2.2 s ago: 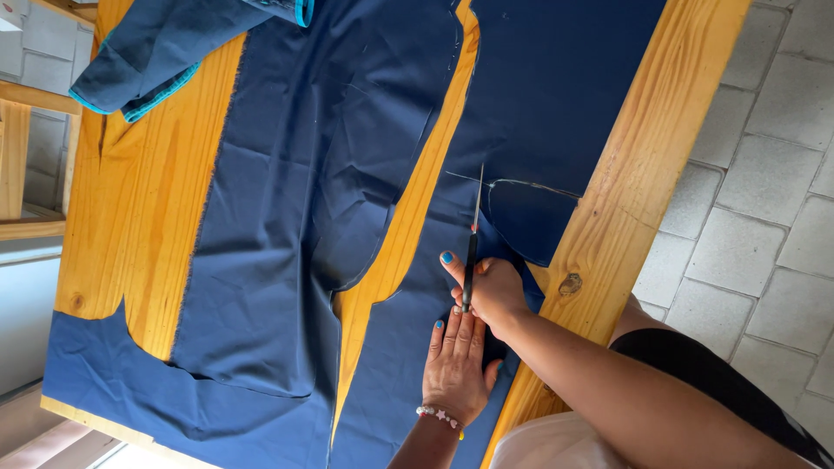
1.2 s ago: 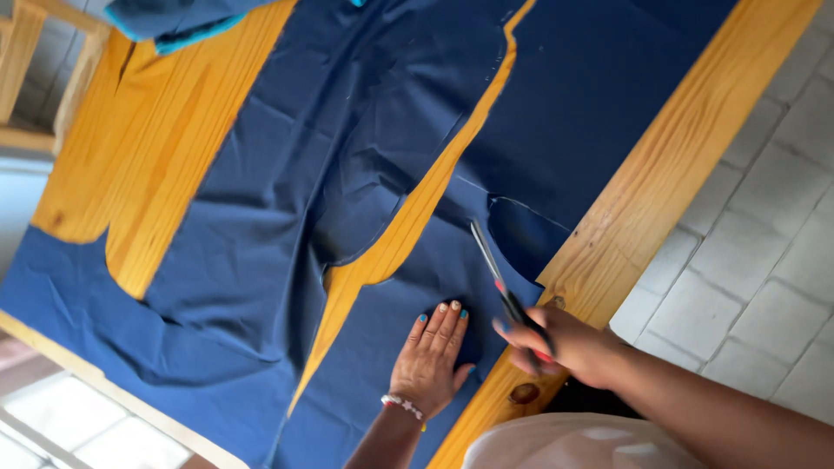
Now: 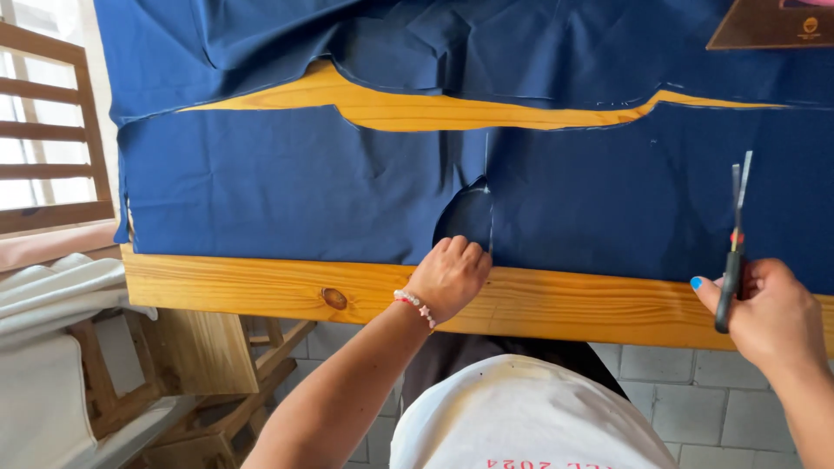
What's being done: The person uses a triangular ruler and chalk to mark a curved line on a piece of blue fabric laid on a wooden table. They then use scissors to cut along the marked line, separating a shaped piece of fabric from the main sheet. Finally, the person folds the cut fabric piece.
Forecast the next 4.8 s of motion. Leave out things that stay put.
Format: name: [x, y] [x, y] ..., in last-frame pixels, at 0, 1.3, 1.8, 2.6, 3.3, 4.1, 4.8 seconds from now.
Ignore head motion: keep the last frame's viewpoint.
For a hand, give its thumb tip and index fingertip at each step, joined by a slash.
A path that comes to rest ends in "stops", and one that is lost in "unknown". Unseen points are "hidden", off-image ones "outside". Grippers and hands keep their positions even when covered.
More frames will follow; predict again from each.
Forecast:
scissors with black and red handles: [735, 248] [493, 245] [493, 228] [494, 222] [497, 205] [498, 206] [548, 193]
navy fabric bodice panel: [287, 185] [225, 158] [234, 152] [233, 153] [234, 157] [233, 155] [235, 174]
small curved navy fabric scrap: [465, 219] [467, 292] stops
left hand: [476, 265]/[476, 271] [488, 156]/[485, 139] [487, 158]/[486, 139] [484, 159]/[485, 140] [487, 158]/[485, 140] [487, 158]/[487, 139] [483, 150]/[487, 135]
right hand: [701, 284]/[723, 290] [467, 268]/[476, 278] [470, 249]/[479, 262] [468, 242]/[478, 259] [471, 223]/[481, 243] [470, 225]/[485, 245] [512, 225]/[520, 232]

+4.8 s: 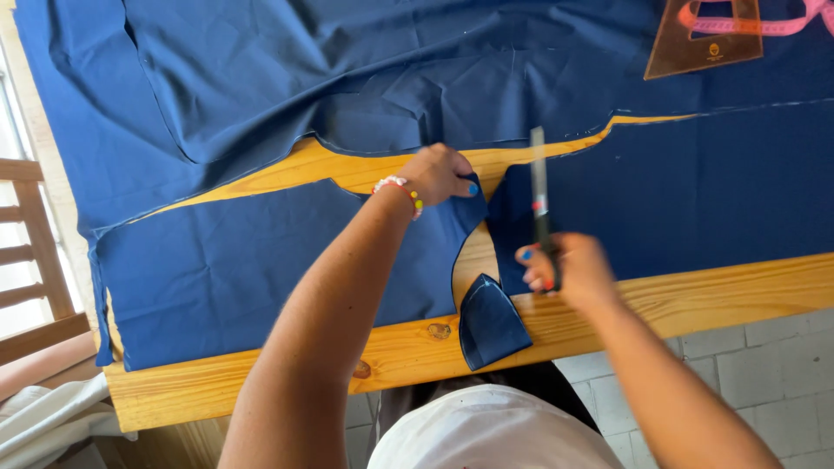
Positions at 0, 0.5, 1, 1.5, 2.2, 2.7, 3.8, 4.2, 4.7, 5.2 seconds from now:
scissors with black and red handles: [542, 219] [651, 209] [661, 205] stops
navy fabric bodice panel: [261, 267] [269, 274] [283, 271] [355, 291] outside outside [250, 287] [259, 316] [293, 286] [308, 276]
left hand: [474, 191]/[472, 177] [459, 202]/[456, 183] [454, 193]/[465, 182] [413, 197]/[403, 202] unknown
right hand: [521, 256]/[529, 260] [634, 254]/[672, 254] [663, 253]/[687, 233] [447, 261]/[443, 209] unknown

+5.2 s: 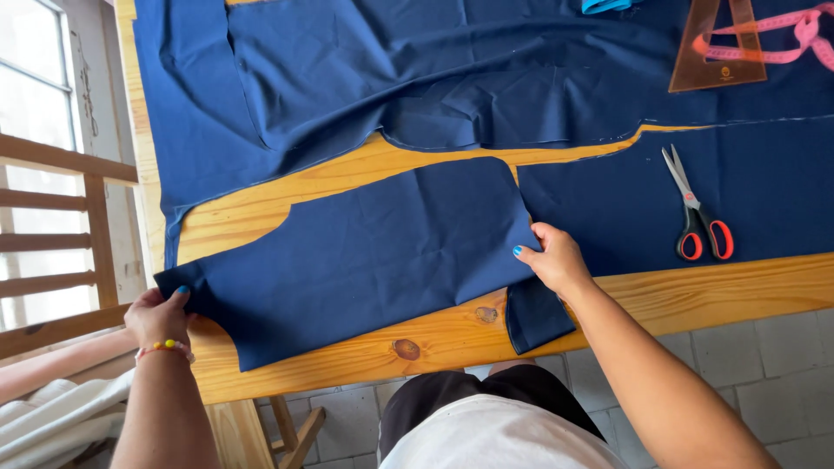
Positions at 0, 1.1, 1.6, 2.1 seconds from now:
navy fabric bodice panel: [365, 261] [699, 212] [715, 209] [709, 203]
left hand: [185, 286]/[173, 288] [502, 197]/[493, 193] [523, 200]/[513, 202] [509, 194]/[504, 190]

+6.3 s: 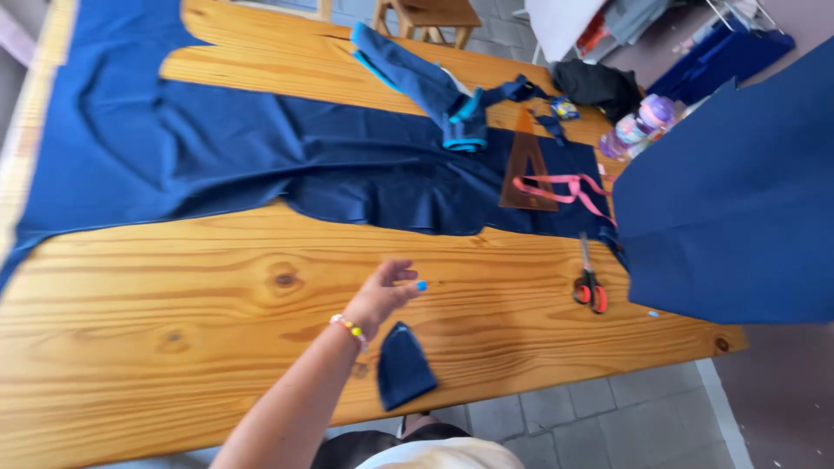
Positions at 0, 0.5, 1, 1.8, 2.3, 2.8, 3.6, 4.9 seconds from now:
navy fabric bodice panel: hidden [421, 224] [318, 295] [326, 306] [331, 308] [320, 302] [316, 301] [325, 303]
left hand: [421, 287]/[408, 262] [220, 298]/[271, 296] [128, 336]/[125, 335] [123, 292]/[122, 272] [140, 281]/[143, 275] [151, 290]/[139, 290] [137, 270]/[126, 274] [123, 383]/[106, 380]

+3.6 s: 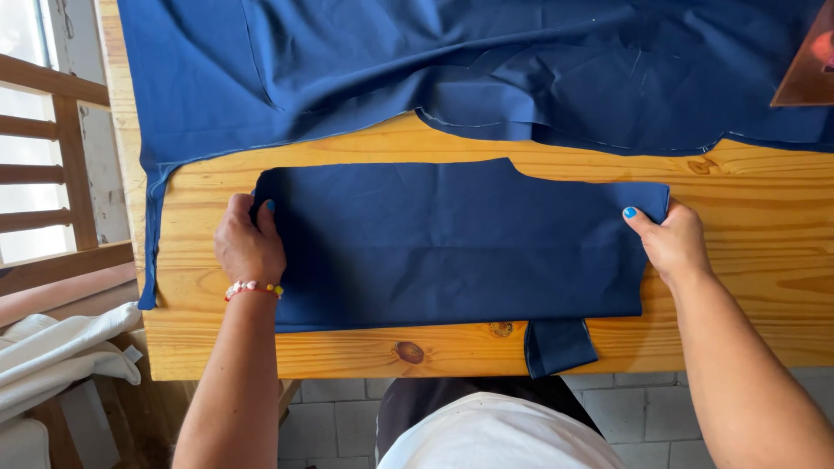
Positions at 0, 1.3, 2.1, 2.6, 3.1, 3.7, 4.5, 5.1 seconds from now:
navy fabric bodice panel: [450, 245] [459, 240] [434, 243] [450, 243] [456, 244] [453, 246] [467, 243] [459, 244]
left hand: [265, 205]/[255, 208] [278, 313]/[264, 310] [258, 309]/[244, 308] [260, 314]/[246, 310] [267, 318]/[256, 313] [267, 318]/[256, 313] [280, 189]/[295, 175] [285, 196]/[298, 181]
right hand: [629, 213]/[631, 207] [633, 202]/[623, 200] [640, 197]/[639, 196] [640, 199]/[641, 196] [620, 285]/[626, 277] [619, 301]/[621, 289] [637, 201]/[654, 178] [638, 203]/[632, 191]

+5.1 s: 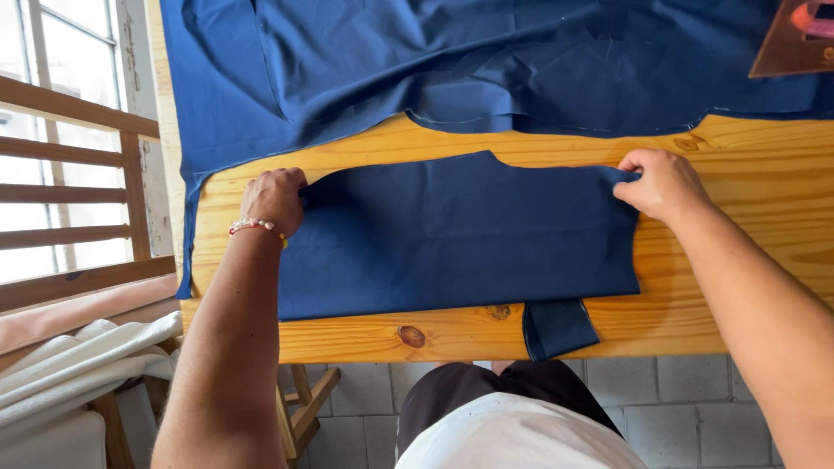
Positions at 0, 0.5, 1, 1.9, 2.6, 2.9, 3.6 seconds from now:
navy fabric bodice panel: [450, 237] [437, 219] [426, 235] stops
small curved navy fabric scrap: [558, 328] [558, 328] [558, 328] [558, 328] [558, 328] [547, 311] [734, 319]
left hand: [292, 200]/[304, 187] [213, 230]/[218, 225] [289, 310]/[298, 306] [403, 212]/[390, 163] [219, 301]/[170, 282] [243, 333]/[203, 311] [372, 321]/[346, 289]
right hand: [624, 189]/[619, 179] [680, 180]/[679, 164] [624, 256]/[603, 251] [412, 220]/[420, 162] [561, 306]/[586, 278] [546, 322]/[569, 306] [733, 336]/[750, 319]

